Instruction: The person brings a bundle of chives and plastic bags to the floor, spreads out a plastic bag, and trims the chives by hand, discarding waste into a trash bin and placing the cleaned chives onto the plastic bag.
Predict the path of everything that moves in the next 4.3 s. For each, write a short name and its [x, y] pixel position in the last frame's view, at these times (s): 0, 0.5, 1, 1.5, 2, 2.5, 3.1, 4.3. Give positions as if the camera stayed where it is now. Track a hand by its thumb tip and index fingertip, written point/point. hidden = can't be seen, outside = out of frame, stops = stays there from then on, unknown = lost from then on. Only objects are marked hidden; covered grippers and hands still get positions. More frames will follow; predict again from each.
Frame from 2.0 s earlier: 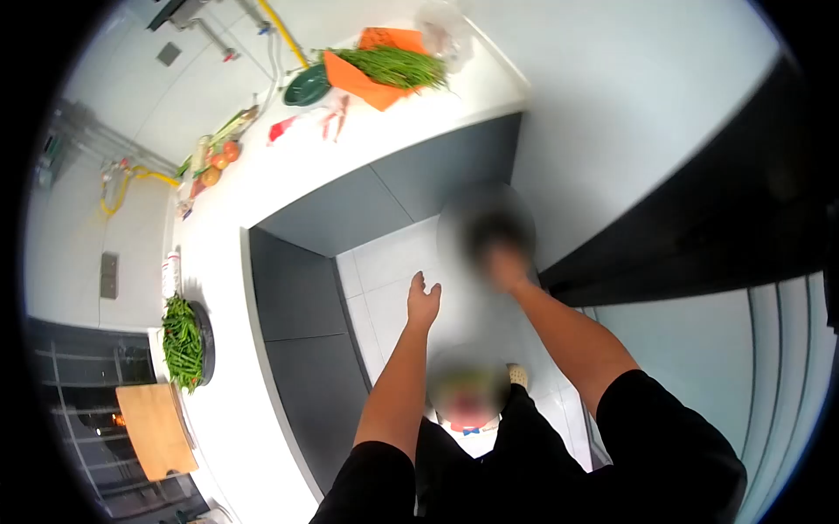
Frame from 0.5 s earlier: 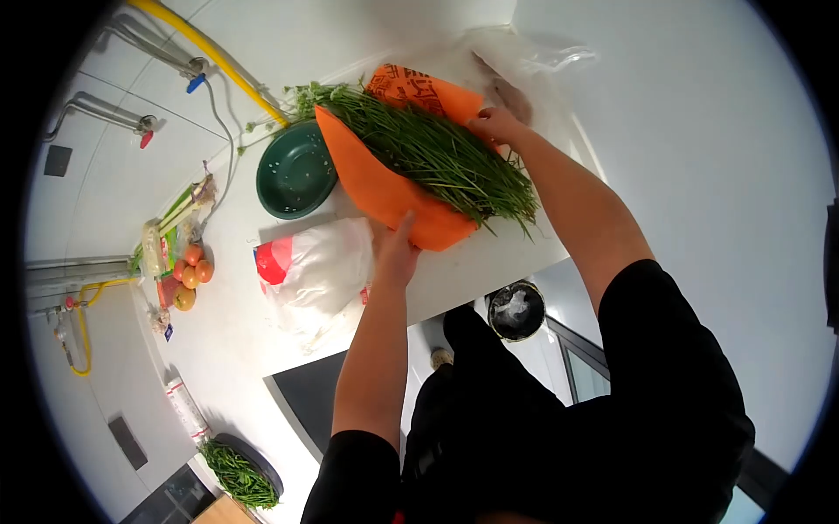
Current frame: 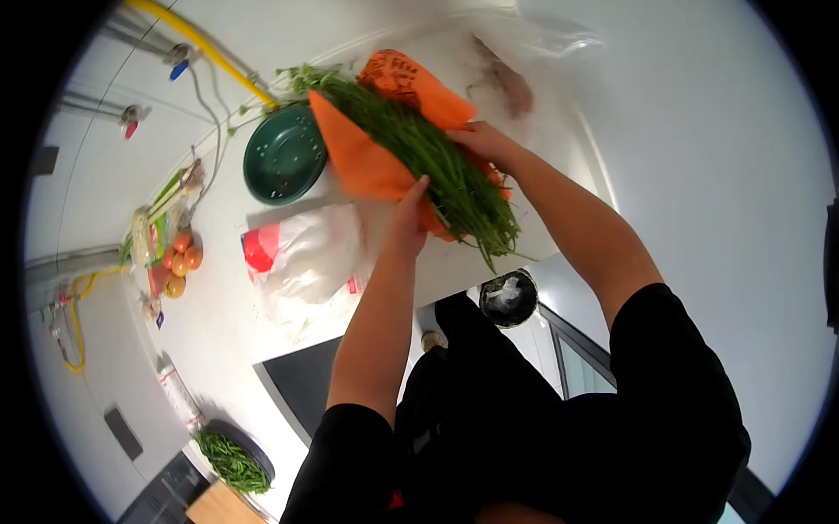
orange bag: [387, 157] [383, 154] [400, 196] [406, 502] [434, 480] [415, 382] [425, 327] [432, 338]
bundle of green chives: [419, 155] [418, 154] [448, 216] [469, 503] [436, 475] [421, 382] [428, 326] [433, 325]
left hand: [424, 179]/[429, 171] [433, 196]/[434, 187] [473, 259]/[457, 231] [490, 489]/[486, 475] [499, 468]/[496, 463] [461, 401]/[455, 399] [453, 353]/[448, 348] [454, 373]/[449, 365]
right hand: [449, 134]/[454, 140] [453, 152]/[460, 137] [476, 210]/[476, 196] [495, 488]/[497, 467] [483, 463]/[474, 458] [449, 391]/[443, 381] [446, 335]/[448, 325] [468, 352]/[471, 340]

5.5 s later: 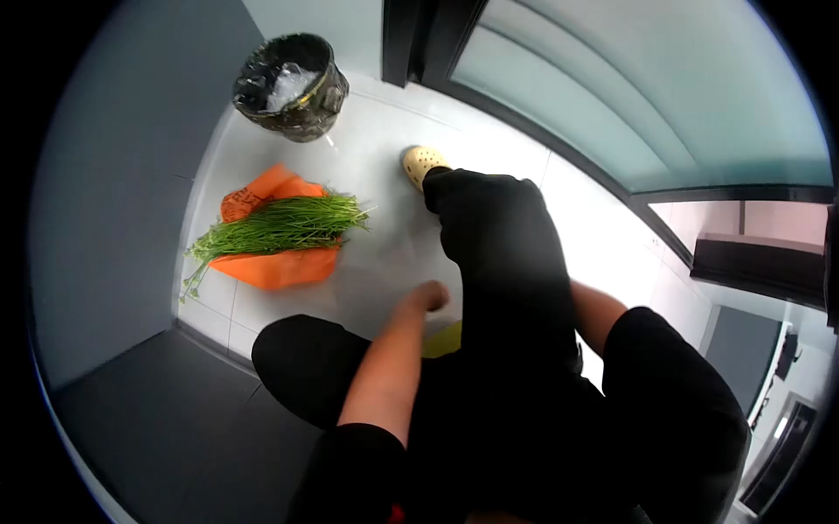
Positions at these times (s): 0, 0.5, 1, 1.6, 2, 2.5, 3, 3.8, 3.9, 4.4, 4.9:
orange bag: [278, 242] [278, 242] [278, 242] [269, 234] [344, 210] [482, 173] [590, 276] [566, 246] [567, 258] stops
bundle of green chives: [278, 225] [278, 225] [278, 225] [275, 229] [354, 206] [498, 193] [569, 290] [569, 263] stops
trash bin with black liner: [291, 88] [291, 88] [291, 88] [291, 88] [291, 88] [291, 88] [291, 88] [291, 88] [269, 99] [339, 95] [544, 163]
small green and white stool: [444, 341] [444, 369] stops
left hand: [431, 298]/[429, 301] [304, 260]/[290, 252] [300, 267]/[295, 268] [297, 248]/[300, 245] [368, 240]/[375, 234] [489, 208]/[492, 202] [570, 277]/[566, 271] [353, 90]/[354, 53] [309, 101]/[296, 69] [372, 128]/[367, 120] [557, 215]/[558, 209]
right hand: [523, 254]/[521, 256] [433, 95]/[425, 81] [337, 209]/[343, 196] [306, 201]/[315, 190] [406, 201]/[411, 200] [531, 209]/[529, 207] [550, 304]/[548, 303] [549, 283]/[564, 289] [545, 273]/[562, 277] [560, 254]/[573, 254] [587, 282]/[590, 284]

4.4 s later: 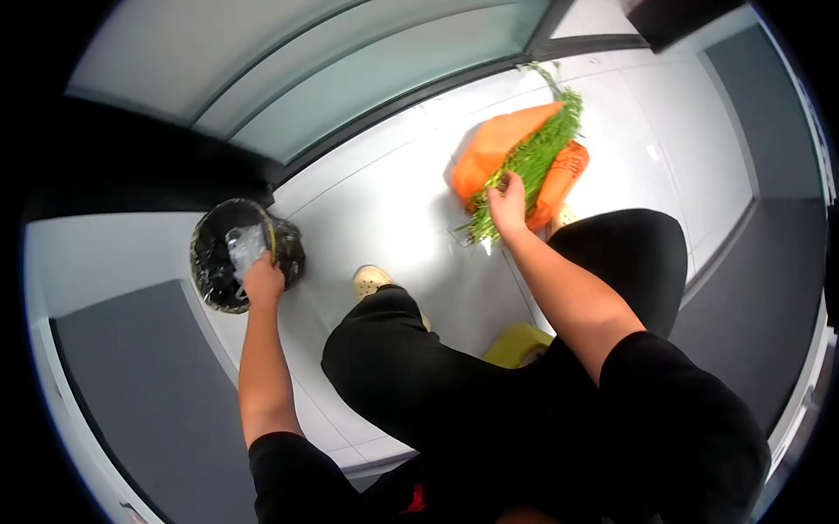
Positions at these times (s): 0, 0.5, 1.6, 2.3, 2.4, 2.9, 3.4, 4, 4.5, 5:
trash bin with black liner: [245, 255] [406, 135] [414, 125] stops
single chive stalk: hidden hidden hidden [555, 78] [540, 81] [444, 114] [414, 105] [480, 66] [479, 65] [520, 58]
left hand: [274, 263]/[267, 261] [448, 169]/[444, 164] [508, 180]/[502, 169] [549, 64]/[545, 58] [534, 65]/[533, 64] [454, 86]/[455, 96] [399, 67]/[407, 73] [468, 40]/[463, 40] [469, 54]/[462, 64] [426, 34]/[425, 43]
right hand: [491, 188]/[505, 173] [543, 180]/[552, 175] [544, 175]/[542, 174] [559, 85]/[551, 86] [541, 80]/[536, 88] [477, 57]/[472, 55] [414, 57]/[410, 64] [474, 71]/[476, 87] [483, 68]/[485, 80] [527, 64]/[522, 71]

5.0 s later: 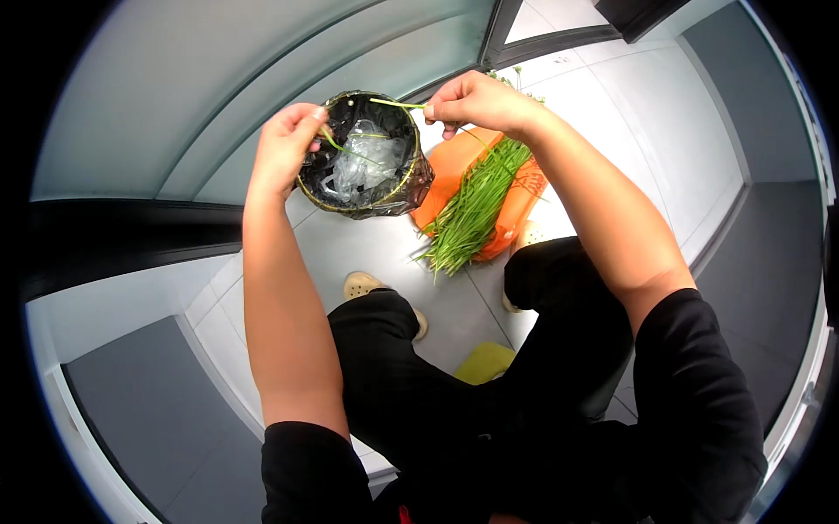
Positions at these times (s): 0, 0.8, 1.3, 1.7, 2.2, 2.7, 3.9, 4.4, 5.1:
single chive stalk: [422, 107] [395, 94] [360, 99] [454, 87] [484, 97] [466, 91] hidden hidden hidden
left hand: [320, 107]/[324, 113] [343, 67]/[358, 72] [320, 69]/[334, 72] [426, 68]/[432, 75] [443, 108]/[429, 110] [452, 136]/[450, 135] [144, 510]/[131, 504] outside unknown
right hand: [427, 115]/[428, 121] [428, 107]/[428, 124] [492, 117]/[492, 108] [467, 99]/[467, 89] [501, 94]/[498, 83] [457, 75]/[452, 80] [128, 508]/[111, 487] outside unknown

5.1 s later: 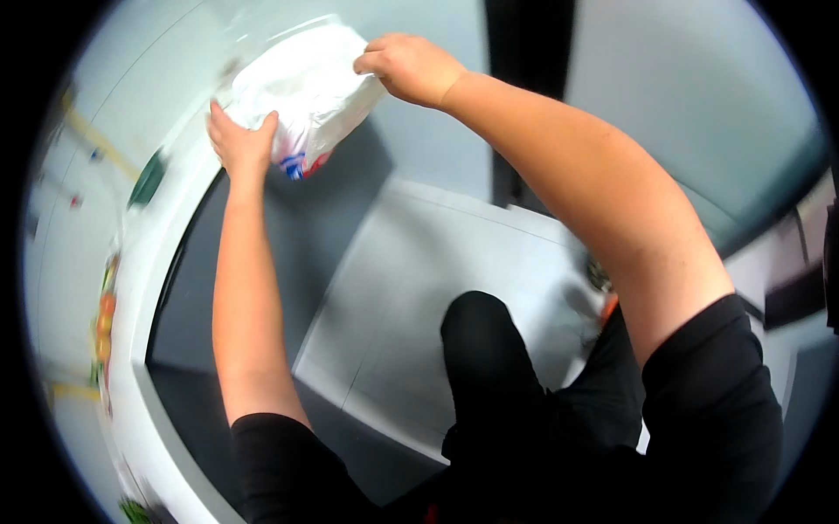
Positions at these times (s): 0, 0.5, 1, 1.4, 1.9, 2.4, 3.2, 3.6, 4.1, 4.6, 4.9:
orange bag: [610, 308] [610, 308] [610, 308] [610, 308] [610, 308] [610, 308] [610, 308] [610, 308] [610, 308] [636, 323] [643, 329]
bundle of green chives: [616, 336] [616, 336] [616, 336] [616, 336] [616, 336] [616, 336] [616, 336] [616, 336] [616, 336] [633, 328] [644, 338]
white printed plastic bag: [304, 94] [774, 249] [745, 385] [703, 388] [715, 381] [713, 395] [696, 387] [702, 387] [708, 377] stops
left hand: [275, 111]/[241, 96] [732, 157]/[727, 151] [747, 328]/[742, 325] [705, 361]/[702, 355] [694, 386]/[698, 373] [705, 353]/[701, 350] [679, 368]/[683, 368] [686, 378]/[691, 380] [646, 303]/[646, 300] [622, 340]/[617, 323] [632, 359]/[621, 343]
right hand: [386, 71]/[366, 71] [798, 321]/[802, 307] [714, 455]/[721, 450] [680, 435]/[686, 434] [704, 397]/[704, 395] [686, 441]/[682, 442] [696, 402]/[706, 400] [665, 414]/[675, 407] [689, 388]/[695, 383] [721, 361]/[721, 355] [703, 337]/[702, 334]

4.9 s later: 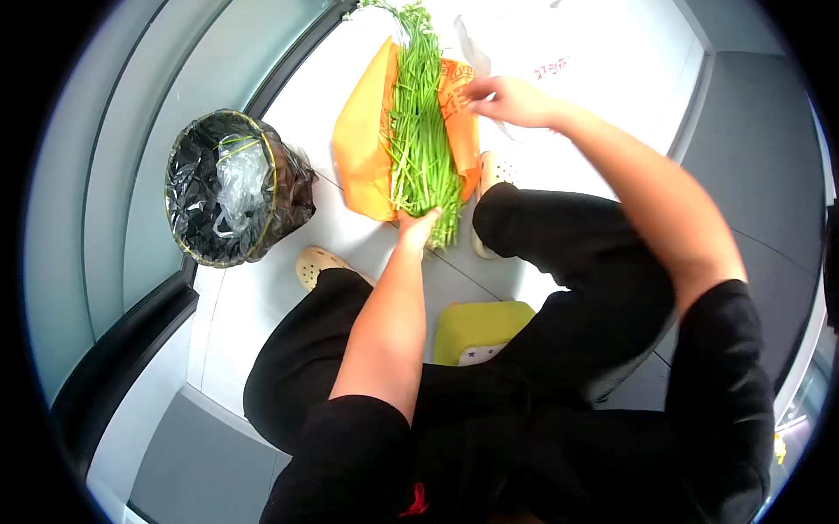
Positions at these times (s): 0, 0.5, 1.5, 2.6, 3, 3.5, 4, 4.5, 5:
single chive stalk: hidden hidden hidden hidden hidden hidden [442, 157] [497, 82] [521, 38]
left hand: [431, 209]/[401, 203] [398, 173]/[393, 170] [516, 126]/[519, 132] [457, 71]/[453, 70] [425, 192]/[427, 192] [436, 199]/[430, 197] [417, 177]/[423, 176] [445, 222]/[431, 207] [446, 178]/[432, 212]
right hand: [475, 110]/[468, 97] [416, 176]/[415, 180] [505, 91]/[509, 101] [556, 50]/[551, 58] [430, 171]/[433, 177] [427, 186]/[429, 186] [442, 160]/[442, 161] [471, 127]/[479, 133] [488, 71]/[491, 80]

